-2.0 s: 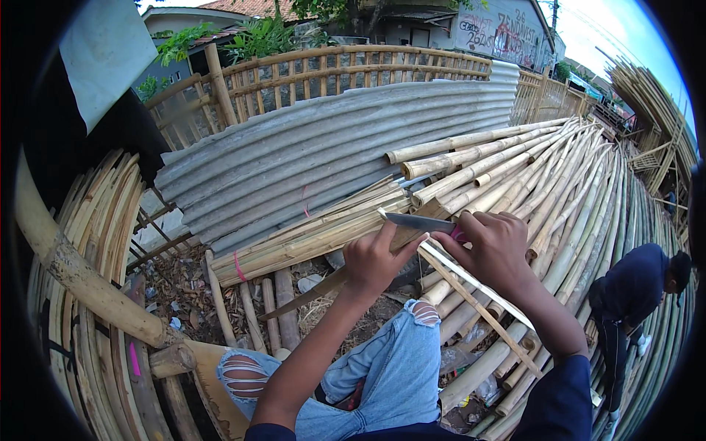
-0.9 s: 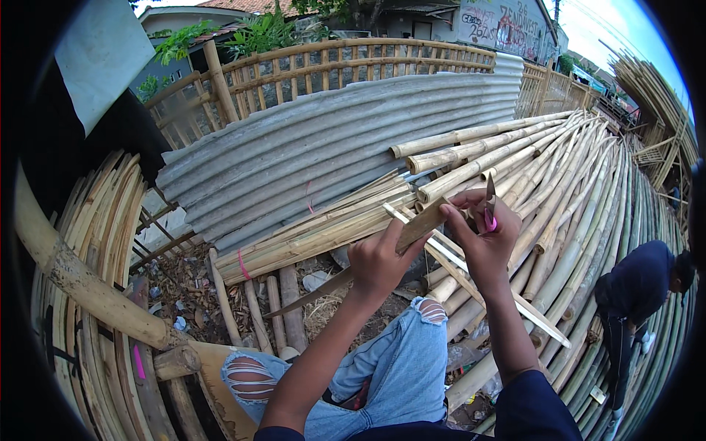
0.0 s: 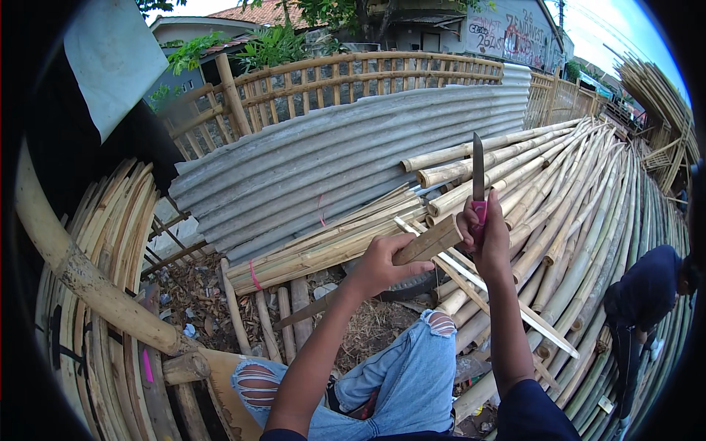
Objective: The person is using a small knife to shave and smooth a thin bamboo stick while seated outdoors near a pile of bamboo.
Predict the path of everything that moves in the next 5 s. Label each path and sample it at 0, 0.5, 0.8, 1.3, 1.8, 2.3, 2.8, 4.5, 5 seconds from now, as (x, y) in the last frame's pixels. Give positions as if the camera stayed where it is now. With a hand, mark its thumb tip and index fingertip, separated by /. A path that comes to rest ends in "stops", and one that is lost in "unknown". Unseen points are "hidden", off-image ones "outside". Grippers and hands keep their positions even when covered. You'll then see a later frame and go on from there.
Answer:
small knife with pink handle: (479, 187) (343, 223) (341, 211) (388, 146) (325, 181) (346, 264) (320, 271) (427, 273) (318, 293)
flat tan bamboo strip: (370, 278) (326, 226) (321, 226) (318, 221) (312, 221) (181, 209) (188, 227) (497, 274) (497, 274)
left hand: (430, 261)/(417, 247) (326, 241)/(327, 245) (309, 245)/(316, 248) (299, 235)/(299, 244) (288, 232)/(291, 240) (118, 120)/(150, 147) (49, 122)/(76, 140) (347, 292)/(362, 283) (256, 312)/(269, 296)
right hand: (491, 192)/(479, 225) (348, 242)/(375, 247) (337, 233)/(364, 244) (378, 165)/(377, 197) (332, 177)/(341, 208) (339, 269)/(338, 283) (301, 293)/(314, 276) (417, 280)/(414, 283) (312, 300)/(317, 303)

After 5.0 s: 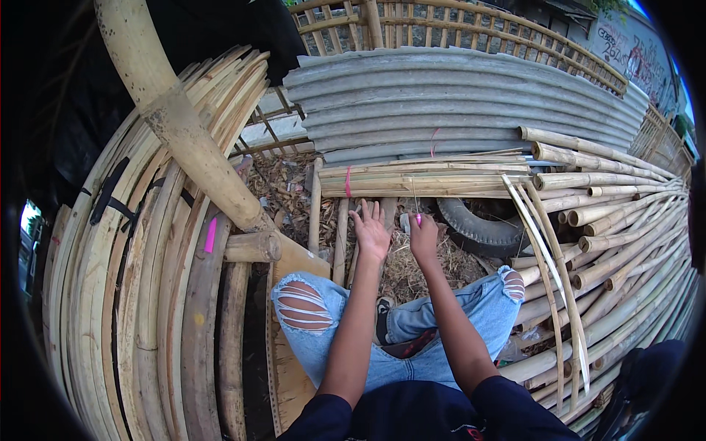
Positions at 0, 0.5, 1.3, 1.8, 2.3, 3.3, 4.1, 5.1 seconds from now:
small knife with pink handle: (417, 212) (409, 239) (415, 155) (417, 169) (428, 157) (418, 163) (412, 158) (498, 103)
long thin pale bamboo strip: hidden hidden hidden (425, 161) (425, 161) (435, 159) (436, 156) (476, 75)
left hand: (350, 210)/(366, 199) (377, 224)/(379, 218) (419, 183)/(417, 184) (408, 183)/(405, 168) (411, 174)/(411, 170) (406, 171)/(407, 167) (417, 172)/(419, 165) (434, 124)/(432, 115)
right hand: (410, 216)/(411, 222) (404, 246)/(404, 252) (421, 168)/(423, 172) (420, 179)/(422, 184) (426, 163)/(426, 169) (419, 167)/(419, 177) (414, 161)/(413, 170) (474, 111)/(485, 117)

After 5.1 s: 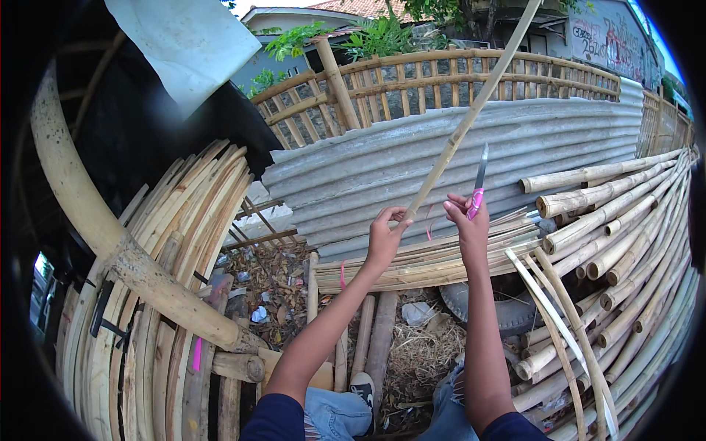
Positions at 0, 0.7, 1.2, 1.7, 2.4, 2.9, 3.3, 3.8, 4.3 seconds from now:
small knife with pink handle: (480, 184) (415, 208) (417, 217) (406, 215) (393, 216) (393, 251) (414, 271) (436, 194) (435, 204)
long thin pale bamboo strip: (441, 163) (356, 233) (358, 284) (358, 290) (355, 298) (345, 257) (364, 247) (385, 234) (376, 247)
left hand: (411, 223)/(407, 212) (384, 265)/(375, 244) (393, 273)/(389, 263) (382, 268)/(385, 260) (378, 263)/(381, 262) (362, 283)/(357, 268) (393, 264)/(396, 252) (408, 279)/(416, 273) (407, 292)/(417, 281)
right hand: (452, 203)/(466, 205) (385, 245)/(405, 237) (393, 257)/(414, 249) (384, 254)/(407, 244) (379, 258)/(399, 246) (382, 287)/(398, 277) (399, 301)/(416, 295) (410, 233)/(429, 229) (402, 241)/(424, 237)

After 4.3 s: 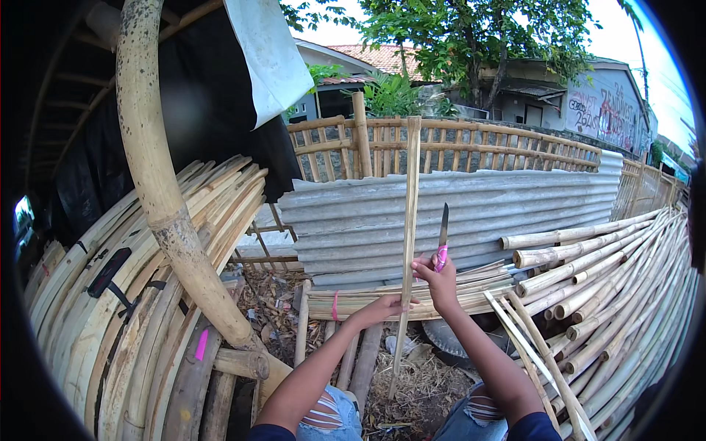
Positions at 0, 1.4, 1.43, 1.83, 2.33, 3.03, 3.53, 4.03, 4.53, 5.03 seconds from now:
small knife with pink handle: (443, 239) (417, 225) (417, 223) (417, 223) (413, 200) (407, 186) (438, 117) (417, 173) (418, 150) (409, 207)
long thin pale bamboo strip: (407, 259) (407, 247) (407, 245) (407, 244) (405, 248) (404, 250) (407, 253) (407, 252) (403, 244) (401, 247)
left hand: (409, 309)/(416, 303) (407, 231)/(413, 243) (408, 231)/(414, 244) (411, 238)/(415, 242) (409, 234)/(415, 238) (407, 231)/(412, 244) (405, 233)/(415, 245) (402, 231)/(418, 247) (413, 229)/(415, 238) (413, 231)/(413, 238)
right hand: (416, 264)/(432, 263) (425, 237)/(449, 235) (425, 236)/(451, 234) (427, 231)/(454, 226) (423, 212)/(448, 204) (420, 193)/(444, 183) (446, 133)/(469, 140) (427, 186)/(453, 177) (425, 175)/(451, 169) (423, 202)/(447, 189)

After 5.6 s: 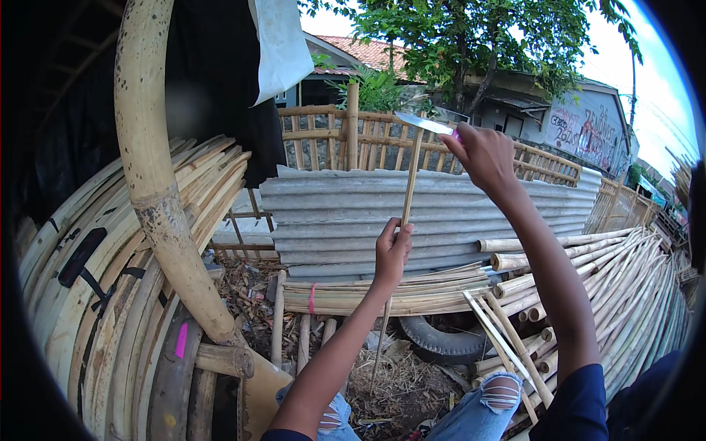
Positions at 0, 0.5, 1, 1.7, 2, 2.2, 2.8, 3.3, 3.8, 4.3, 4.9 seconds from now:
small knife with pink handle: (432, 126) (414, 158) (424, 162) (439, 165) (439, 165) (440, 166) (443, 167) (439, 177) (423, 230) (439, 164) (403, 235)
long thin pale bamboo strip: (400, 243) (389, 245) (398, 245) (411, 246) (411, 246) (412, 247) (413, 248) (411, 250) (419, 248) (416, 249) (404, 253)
left hand: (411, 225)/(410, 234) (326, 351)/(325, 351) (308, 410)/(306, 404) (310, 423)/(306, 413) (307, 419)/(303, 412) (303, 418)/(300, 412) (308, 404)/(305, 402) (408, 241)/(413, 236) (421, 237)/(423, 250) (418, 237)/(419, 257) (409, 235)/(410, 254)
right hand: (439, 145)/(458, 149) (393, 188)/(405, 187) (396, 187)/(417, 191) (412, 187)/(431, 193) (411, 188)/(432, 195) (411, 188)/(432, 195) (415, 189)/(438, 196) (414, 196)/(437, 204) (433, 245)/(455, 238) (449, 189)/(473, 183) (415, 240)/(440, 229)

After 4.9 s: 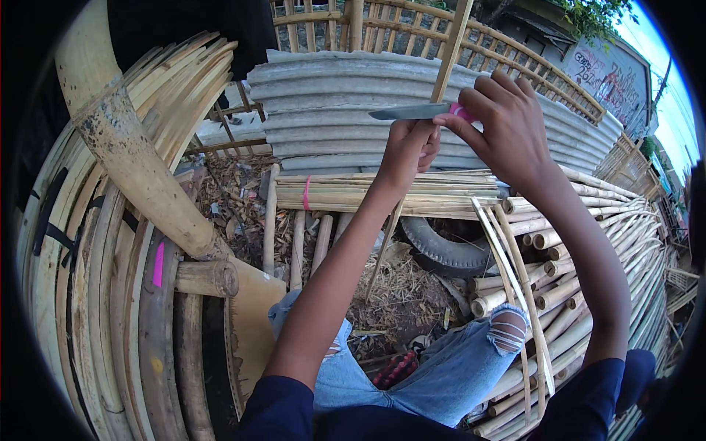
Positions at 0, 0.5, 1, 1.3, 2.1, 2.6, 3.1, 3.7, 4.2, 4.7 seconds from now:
small knife with pink handle: (425, 111) (473, 99) hidden hidden (506, 25) (441, 62) outside (506, 13) (444, 111) (450, 98)
long thin pale bamboo strip: (421, 138) (415, 150) (421, 143) (423, 133) (424, 131) (428, 124) (434, 133) (440, 144) (430, 134) (429, 132)
left hand: (431, 115)/(430, 140) (435, 112)/(436, 123) (447, 126)/(437, 124) (449, 136)/(435, 127) (447, 118)/(440, 126) (444, 124)/(438, 131) (449, 128)/(440, 136) (447, 140)/(437, 153) (422, 115)/(428, 150) (424, 115)/(432, 145)
right hand: (442, 119)/(475, 112) (449, 105)/(489, 109) (491, 42)/(505, 63) (481, 60)/(497, 71) (488, 43)/(500, 39) (462, 71)/(482, 64) outside/(517, 8) (512, 42)/(541, 57) (461, 123)/(495, 117) (463, 117)/(495, 113)

